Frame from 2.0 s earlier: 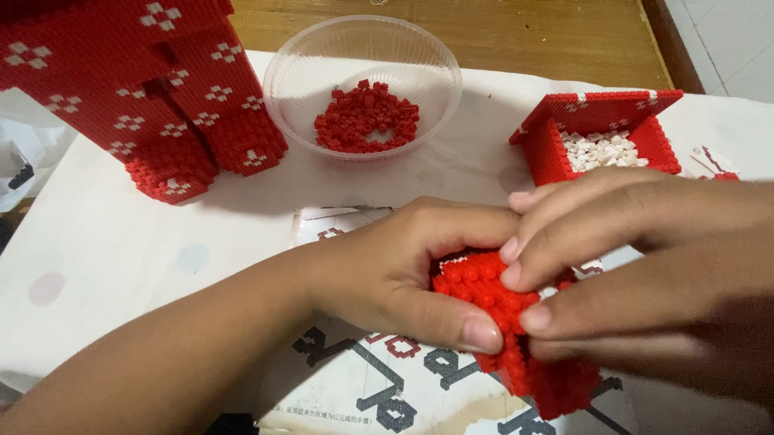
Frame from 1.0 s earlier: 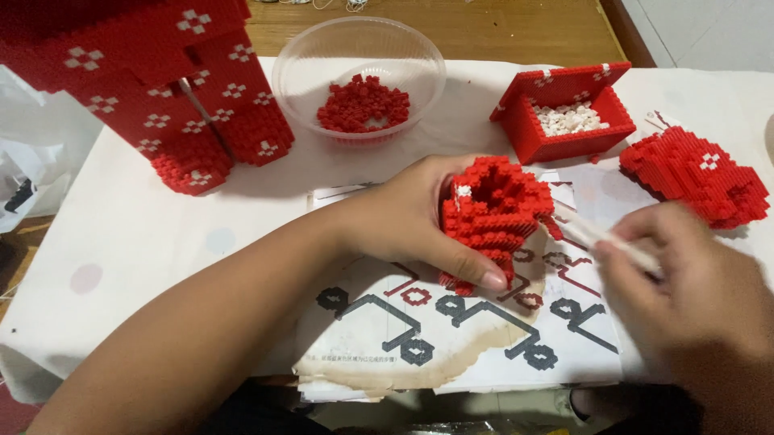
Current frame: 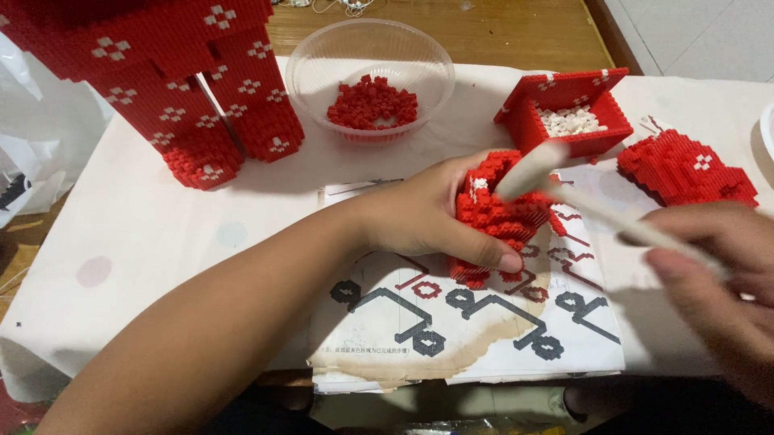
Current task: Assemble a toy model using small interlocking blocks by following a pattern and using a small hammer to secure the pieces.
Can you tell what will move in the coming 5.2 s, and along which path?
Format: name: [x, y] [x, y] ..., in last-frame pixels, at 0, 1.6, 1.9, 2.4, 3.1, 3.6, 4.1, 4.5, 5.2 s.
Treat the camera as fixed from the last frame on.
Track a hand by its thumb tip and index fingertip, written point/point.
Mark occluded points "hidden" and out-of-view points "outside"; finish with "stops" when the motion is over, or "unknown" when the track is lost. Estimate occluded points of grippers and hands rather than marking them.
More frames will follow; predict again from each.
hollow red block arm piece with white flowers: [501, 215] [500, 223] [507, 221] [510, 219] [506, 227] [502, 229] [500, 219] [488, 184] [511, 187]
small white hammer: [593, 211] [583, 214] [647, 155] [723, 101] [638, 176] [569, 256] [549, 265] stops
left hand: [510, 267]/[536, 193] [509, 276]/[548, 210] [506, 275]/[527, 206] [508, 277]/[535, 201] [506, 283]/[523, 212] [506, 299]/[546, 210] [504, 283]/[538, 195] [491, 176]/[498, 173] [477, 127]/[519, 133]
right hand: [677, 254]/[652, 226] [666, 241]/[642, 219] [675, 244]/[652, 229] [657, 261]/[637, 235] [677, 243]/[653, 229] [578, 250]/[590, 274] [558, 108]/[541, 134] [530, 294]/[562, 114] [512, 303]/[553, 118]

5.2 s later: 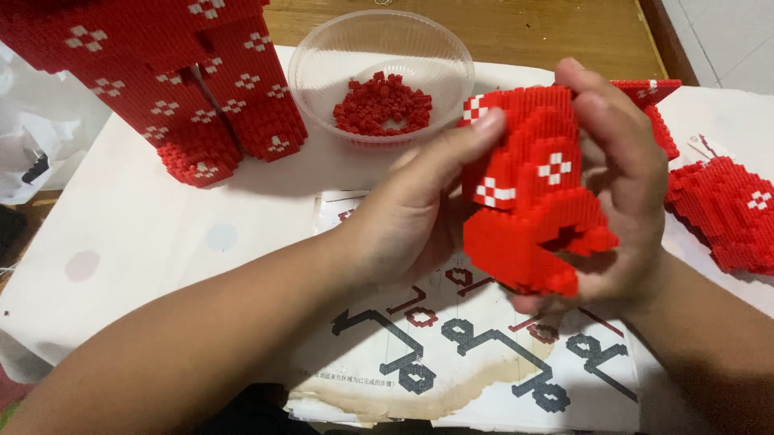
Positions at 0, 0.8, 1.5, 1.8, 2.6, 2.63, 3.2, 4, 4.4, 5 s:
hollow red block arm piece with white flowers: [530, 187] [512, 201] [513, 188] [532, 224] [526, 209] [526, 208] [506, 190] [497, 153] [507, 168] [508, 167]
hollow red block arm piece with white flowers: [728, 214] [728, 214] [728, 214] [728, 214] [728, 214] [728, 214] [768, 159] [634, 134] [601, 142] [680, 178]
left hand: [495, 116]/[545, 126] [540, 182]/[506, 111] [542, 257]/[523, 102] [515, 289]/[570, 151] [525, 266]/[549, 183] [524, 266]/[550, 176] [514, 260]/[544, 165] [516, 202]/[510, 109] [541, 209]/[510, 130] [493, 230]/[515, 98]
right hand: [521, 315]/[586, 110] [491, 311]/[543, 160] [506, 304]/[586, 139] [530, 284]/[565, 144] [649, 204]/[648, 66] [662, 164]/[689, 59] [690, 200]/outside [539, 204]/[597, 95] [599, 147]/[575, 101] [591, 232]/[701, 113]

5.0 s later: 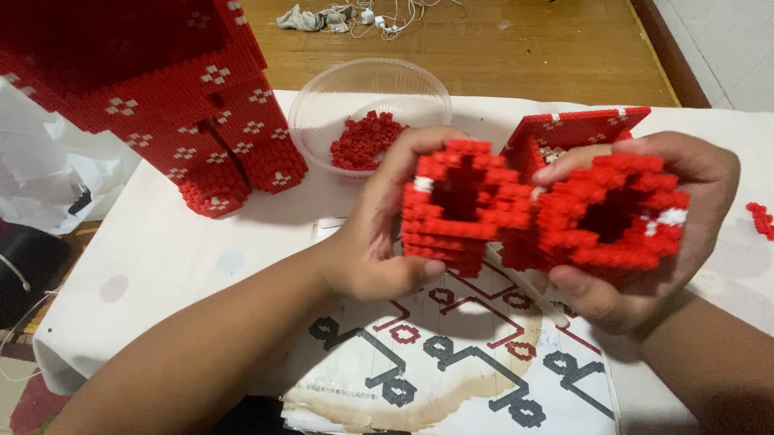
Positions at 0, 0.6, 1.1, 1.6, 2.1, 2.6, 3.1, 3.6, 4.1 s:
hollow red block arm piece with white flowers: [460, 205] [457, 235] [446, 224] stops
hollow red block arm piece with white flowers: [601, 217] [576, 237] [555, 227] stops
left hand: [445, 264]/[466, 143] [451, 279]/[488, 190] [482, 270]/[470, 187] [487, 269]/[473, 189] stops
right hand: [553, 262]/[640, 151] [534, 286]/[583, 171] [513, 272]/[560, 170] [514, 268]/[557, 169] [514, 264]/[555, 168] [511, 271]/[557, 172] [512, 274]/[559, 171] [516, 266]/[555, 171] [517, 265]/[551, 170]

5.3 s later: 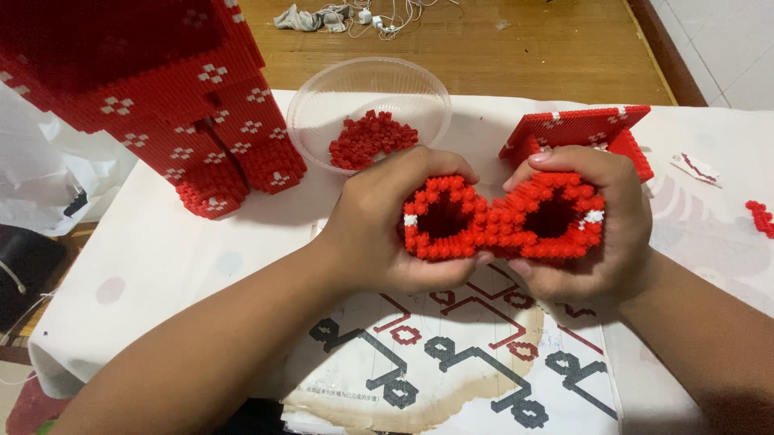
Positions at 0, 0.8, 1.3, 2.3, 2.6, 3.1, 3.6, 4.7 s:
hollow red block arm piece with white flowers: [445, 219] [435, 214] [430, 222] [438, 219] [439, 219] [438, 181] [432, 150] [449, 197]
hollow red block arm piece with white flowers: [550, 216] [526, 214] [525, 223] [536, 216] [536, 216] [558, 180] [580, 165] [557, 179]
left hand: [486, 258]/[467, 181] [437, 175]/[452, 151] [404, 140]/[446, 161] [410, 136]/[458, 149] [407, 134]/[458, 147] [400, 120]/[451, 131] [387, 120]/[433, 102] [391, 142]/[459, 146]
right hand: [515, 257]/[546, 162] [546, 186]/[512, 130] [556, 156]/[490, 139] [600, 129]/[498, 131] [582, 147]/[505, 126] [616, 120]/[528, 120] [653, 123]/[549, 108] [617, 140]/[558, 89]

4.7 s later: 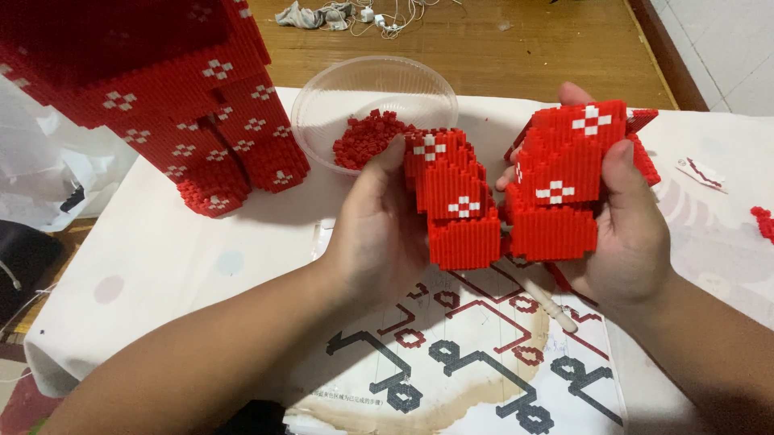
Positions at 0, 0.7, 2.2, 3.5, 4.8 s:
hollow red block arm piece with white flowers: [562, 181] [559, 189] [554, 190] [551, 194] [563, 186]
left hand: [396, 142]/[464, 146] [394, 142]/[459, 148] [396, 143]/[458, 144] [399, 177]/[446, 167] [422, 174]/[463, 169]
right hand: [625, 143]/[565, 91] [636, 149]/[557, 99] [663, 154]/[557, 98] [602, 170]/[554, 103] [596, 207]/[566, 97]

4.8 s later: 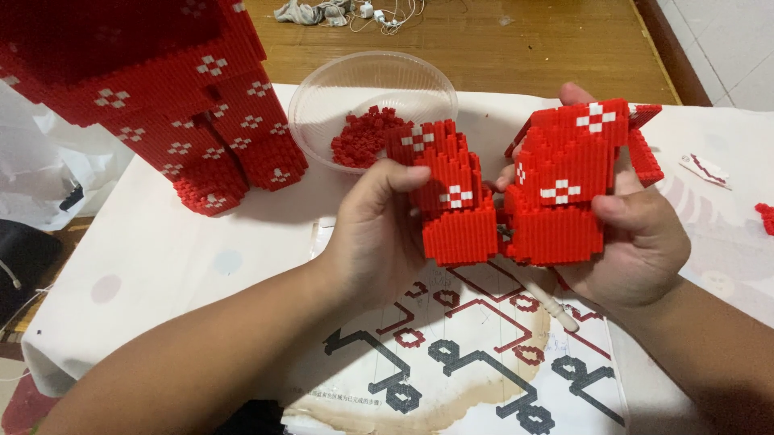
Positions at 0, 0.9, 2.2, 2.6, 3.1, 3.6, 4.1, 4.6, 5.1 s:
hollow red block arm piece with white flowers: [447, 193] [416, 167] [456, 218] [426, 194] [440, 207] [459, 227] [434, 189] [457, 225] [469, 238]
hollow red block arm piece with white flowers: [564, 184] [568, 170] [532, 235] [529, 200] [551, 205] [559, 208] [528, 162] stops
left hand: [420, 171]/[462, 166] [376, 114]/[455, 142] [443, 184]/[491, 182] [399, 150]/[459, 164] [426, 223]/[481, 144] [447, 278]/[498, 138] [435, 230]/[461, 129] [446, 290]/[473, 121] [460, 312]/[485, 156]
right hand: [598, 205]/[567, 92] [641, 129]/[543, 95] [557, 186]/[475, 148] [567, 281]/[505, 118] [583, 305]/[525, 89] [585, 311]/[532, 97] [573, 241]/[548, 85] [553, 273]/[569, 146] [557, 263]/[569, 154]

